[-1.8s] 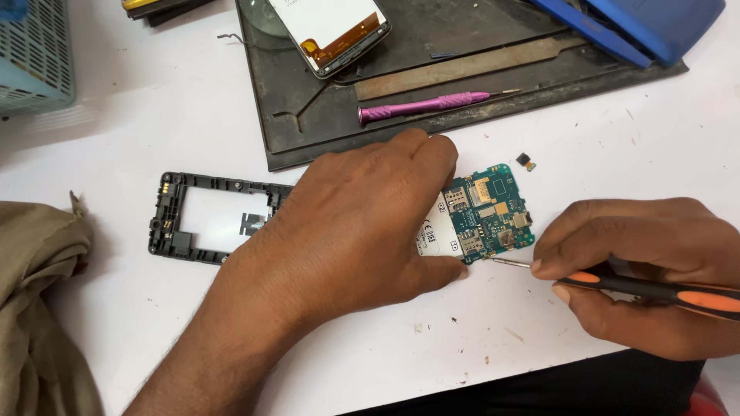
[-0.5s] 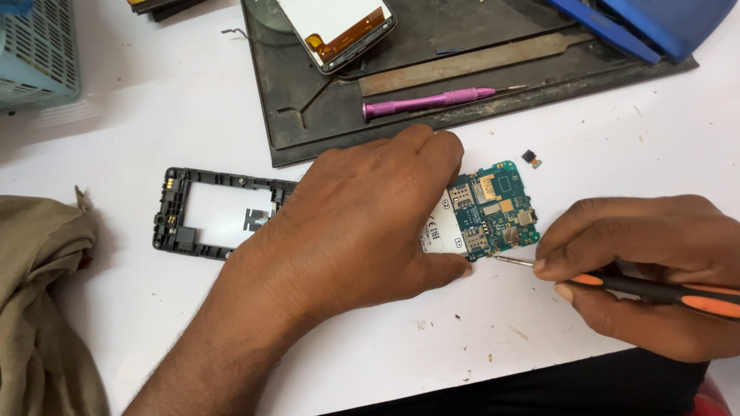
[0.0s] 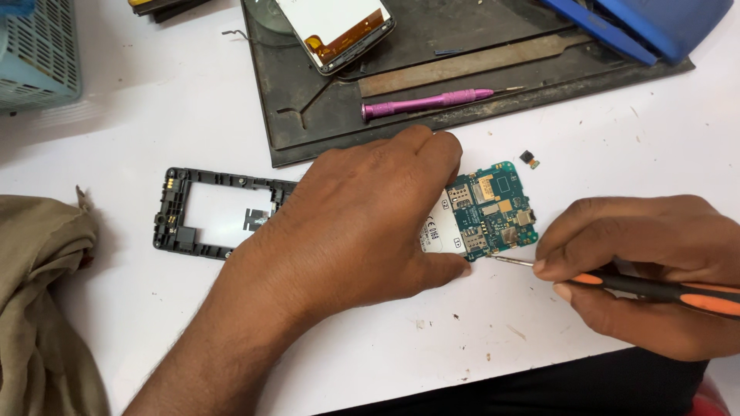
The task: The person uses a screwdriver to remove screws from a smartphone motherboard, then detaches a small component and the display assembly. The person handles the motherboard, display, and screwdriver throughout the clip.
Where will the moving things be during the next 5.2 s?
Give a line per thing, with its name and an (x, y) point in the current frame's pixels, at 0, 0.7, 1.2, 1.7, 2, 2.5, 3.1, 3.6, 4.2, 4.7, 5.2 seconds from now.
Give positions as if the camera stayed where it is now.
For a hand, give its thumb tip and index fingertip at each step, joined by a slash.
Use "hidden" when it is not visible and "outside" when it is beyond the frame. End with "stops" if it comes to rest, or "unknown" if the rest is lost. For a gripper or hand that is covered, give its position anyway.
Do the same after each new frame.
orange and black screwdriver: (645, 289) (647, 288) (643, 289) (646, 288) (653, 285) (667, 248) (630, 297) (625, 300) (622, 304) (622, 302) (683, 268)
left hand: (456, 275)/(437, 188) (453, 277)/(437, 190) (454, 275)/(437, 189) (456, 275)/(440, 188) (456, 278)/(436, 189) (433, 261)/(424, 184) (431, 260)/(423, 198) (440, 266)/(429, 198) (437, 265)/(426, 200) (437, 266)/(425, 198) (455, 277)/(427, 184)
right hand: (568, 295)/(549, 281) (566, 294)/(551, 282) (567, 296)/(551, 284) (567, 294)/(553, 285) (577, 294)/(557, 275) (575, 240)/(572, 216) (554, 300)/(531, 273) (552, 303)/(527, 273) (550, 302)/(526, 274) (550, 304)/(528, 274) (591, 243)/(577, 221)

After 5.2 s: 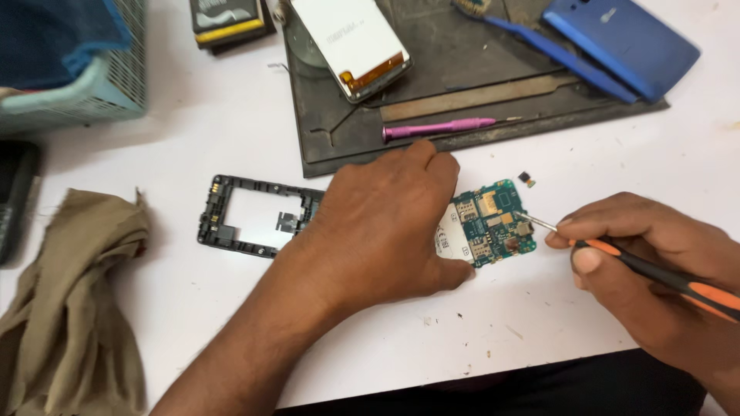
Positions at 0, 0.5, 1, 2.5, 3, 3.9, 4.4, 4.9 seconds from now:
green smartphone motherboard: (458, 233) (485, 232) (491, 148) (491, 178) (486, 179) stops
orange and black screwdriver: (657, 273) outside (590, 174) (622, 186) (619, 184) (617, 182) stops
left hand: (460, 276)/(437, 195) (476, 239)/(460, 211) (489, 166)/(467, 141) (464, 180)/(469, 129) (465, 181)/(470, 129) (466, 187)/(479, 124) stops
right hand: (579, 251)/(567, 232) outside/(642, 180) (529, 165)/(502, 162) (569, 177)/(533, 165) (566, 171)/(529, 162) (566, 175)/(527, 164) stops

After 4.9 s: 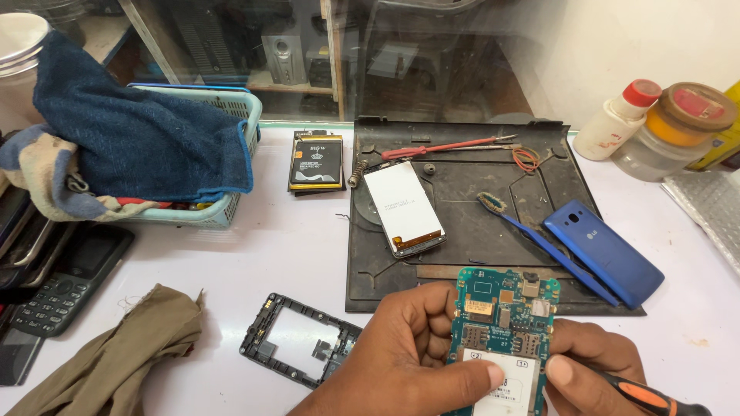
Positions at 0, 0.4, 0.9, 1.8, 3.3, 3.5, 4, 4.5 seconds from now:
orange and black screwdriver: (605, 377) (605, 378) (604, 378) (604, 379) (603, 379) (603, 378) (611, 378) (605, 358)
left hand: (498, 373)/(507, 320) (496, 371)/(505, 318) (497, 374)/(506, 317) (495, 375)/(503, 320) (494, 373)/(500, 317) (494, 373)/(503, 316) (491, 373)/(499, 325) (489, 359)/(481, 329)
right hand: (564, 358)/(531, 343) (561, 359)/(525, 346) (563, 362)/(529, 343) (563, 361)/(534, 345) (565, 362)/(529, 345) (565, 363)/(528, 348) (564, 356)/(533, 339) (568, 343)/(522, 321)

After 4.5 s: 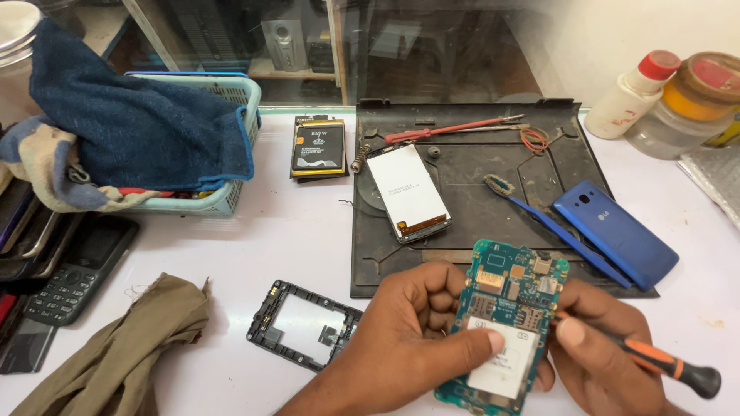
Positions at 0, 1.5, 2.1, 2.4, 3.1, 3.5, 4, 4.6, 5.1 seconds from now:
green smartphone motherboard: (505, 328) (499, 250) (492, 268) (498, 265) (509, 268) (508, 268) (512, 269) (527, 275) (531, 278)
orange and black screwdriver: (616, 341) (653, 282) (623, 274) (628, 272) (649, 278) (648, 279) (649, 277) (676, 285) (683, 285)
left hand: (496, 343)/(488, 313) (433, 269)/(442, 236) (428, 267)/(436, 225) (458, 300)/(426, 201) (467, 312)/(448, 214) (467, 313)/(449, 214) (471, 316)/(450, 216) (474, 329)/(459, 224) (478, 334)/(464, 232)
right hand: (578, 326)/(530, 305) (602, 253)/(567, 251) (581, 250)/(555, 246) (584, 247)/(561, 244) (601, 244)/(571, 241) (600, 244)/(571, 241) (601, 242)/(572, 241) (621, 245)/(592, 251) (628, 243)/(598, 258)

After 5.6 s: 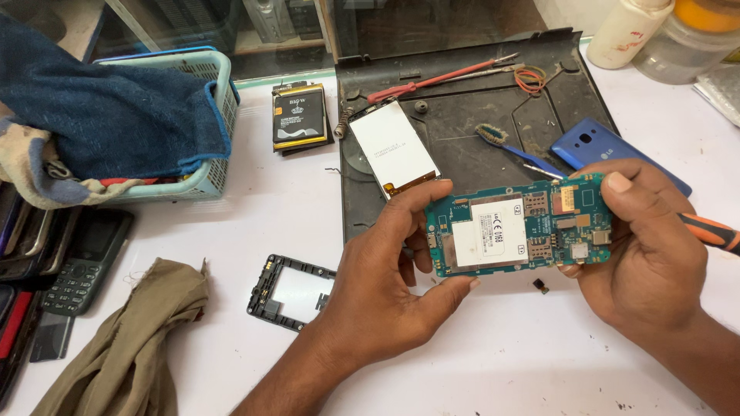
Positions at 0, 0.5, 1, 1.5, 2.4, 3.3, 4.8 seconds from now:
green smartphone motherboard: (518, 228) (518, 229) (518, 231) (519, 241) (525, 254) (519, 265) (522, 266)
orange and black screwdriver: (680, 220) (679, 219) (677, 219) (664, 219) (647, 217) (632, 230) (628, 225)
left hand: (464, 287)/(443, 186) (466, 289)/(443, 185) (468, 295)/(447, 196) (460, 258)/(456, 218) (446, 253)/(451, 243) (447, 271)/(444, 254) (452, 270)/(447, 262)
right hand: (621, 183)/(588, 195) (622, 181)/(590, 202) (619, 181)/(587, 201) (608, 188)/(572, 196) (590, 195)/(563, 202) (571, 208)/(548, 215) (572, 204)/(548, 217)

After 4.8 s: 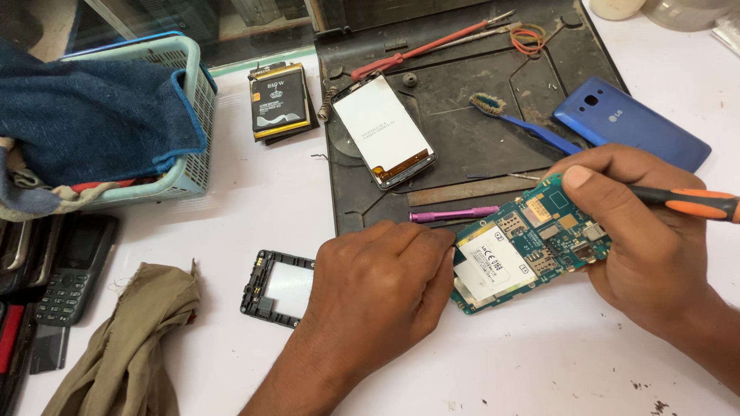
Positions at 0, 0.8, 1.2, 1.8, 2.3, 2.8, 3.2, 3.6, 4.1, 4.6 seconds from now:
green smartphone motherboard: (524, 247) (529, 198) (549, 199) (528, 216) (521, 226) (517, 225) (514, 200) (535, 168) (555, 185) (558, 190)
orange and black screwdriver: (642, 194) (633, 171) (630, 252) (618, 276) (596, 299) (589, 298) (619, 243) (594, 240) (598, 261) (601, 270)
left hand: (447, 257)/(442, 249) (427, 225)/(446, 228) (466, 264)/(480, 256) (470, 268)/(472, 254) (467, 265)/(463, 251) (468, 268)/(461, 256) (461, 267)/(474, 260) (446, 249)/(434, 236) (447, 245)/(437, 233) (444, 244)/(444, 235)
right hand: (578, 175)/(551, 191) (678, 140)/(570, 160) (560, 236)/(540, 232) (538, 250)/(539, 264) (519, 266)/(531, 285) (517, 263)/(524, 282) (553, 214)/(525, 240) (543, 221)/(502, 219) (530, 247)/(509, 244) (524, 258)/(516, 257)

